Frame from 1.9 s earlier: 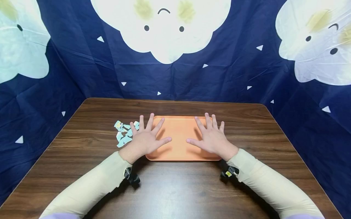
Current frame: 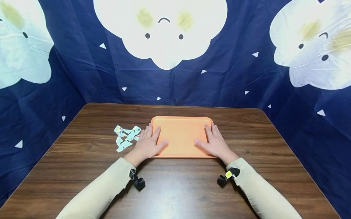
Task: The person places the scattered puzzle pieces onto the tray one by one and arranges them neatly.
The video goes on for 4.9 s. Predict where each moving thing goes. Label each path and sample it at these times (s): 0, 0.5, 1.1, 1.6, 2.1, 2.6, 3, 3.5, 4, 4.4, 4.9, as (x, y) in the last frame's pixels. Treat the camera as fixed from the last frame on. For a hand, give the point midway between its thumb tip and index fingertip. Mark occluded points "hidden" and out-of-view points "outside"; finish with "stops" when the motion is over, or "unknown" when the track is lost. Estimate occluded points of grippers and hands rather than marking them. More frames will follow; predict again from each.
orange plastic tray: (183, 136) (182, 131) stops
pale blue puzzle piece with yellow pattern: (119, 131) (119, 131) (119, 131) (119, 131) (119, 131) (118, 130) (115, 128) stops
left hand: (159, 134) (157, 128) (153, 123) (133, 121) (119, 125) (115, 127) (112, 127) (108, 126) (106, 127) stops
right hand: (196, 133) (195, 126) (201, 122) (206, 123) stops

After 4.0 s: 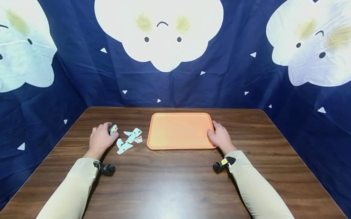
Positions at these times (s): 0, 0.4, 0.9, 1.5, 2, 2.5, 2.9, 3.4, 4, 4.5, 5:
pale blue puzzle piece with yellow pattern: (114, 129) (113, 128) (116, 128) (117, 128) (125, 124) (133, 120) (140, 119) (149, 117) (158, 118) (164, 120) (166, 120)
left hand: (107, 129) (105, 128) (106, 127) (108, 125) (117, 121) (126, 117) (133, 115) (143, 114) (153, 115) (159, 116) (161, 117)

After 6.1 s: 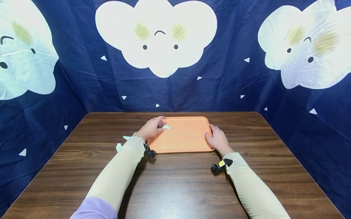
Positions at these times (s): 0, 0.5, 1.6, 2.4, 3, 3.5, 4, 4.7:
long pale blue puzzle piece with dark dot: (125, 151) (125, 151) (125, 151) (125, 151) (125, 151) (117, 151) (117, 149) (119, 150)
small pale blue puzzle piece: (119, 147) hidden hidden hidden hidden (114, 144) (110, 144) (110, 144)
left hand: (161, 124) (154, 121) (127, 131) (122, 140) (121, 142) (110, 142) (108, 146) (112, 148)

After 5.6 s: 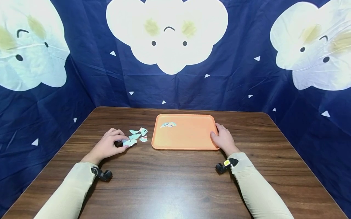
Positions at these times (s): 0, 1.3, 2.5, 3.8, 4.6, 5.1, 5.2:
long pale blue puzzle piece with dark dot: (129, 142) (151, 130) (172, 123) (181, 124) stops
left hand: (123, 145) (146, 132) (167, 123) (175, 122) (176, 123) (174, 121) (172, 121)

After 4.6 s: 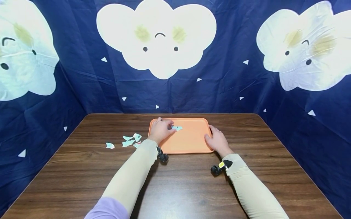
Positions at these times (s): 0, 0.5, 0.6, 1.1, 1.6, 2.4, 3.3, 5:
left hand: (170, 127) (168, 125) (166, 125) (157, 125) (141, 128) (128, 137) (123, 144) (119, 149)

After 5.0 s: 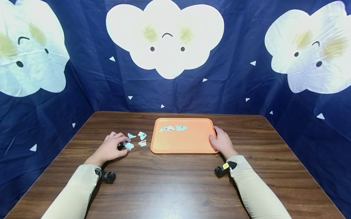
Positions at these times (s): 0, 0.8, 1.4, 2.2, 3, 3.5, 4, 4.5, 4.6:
notched pale blue puzzle piece: (128, 145) (129, 145) (133, 143) (145, 137) (163, 131) (171, 128) (179, 126) (186, 125) (188, 124)
left hand: (124, 147) (125, 147) (128, 144) (142, 138) (159, 133) (169, 130) (176, 127) (184, 125) (185, 125)

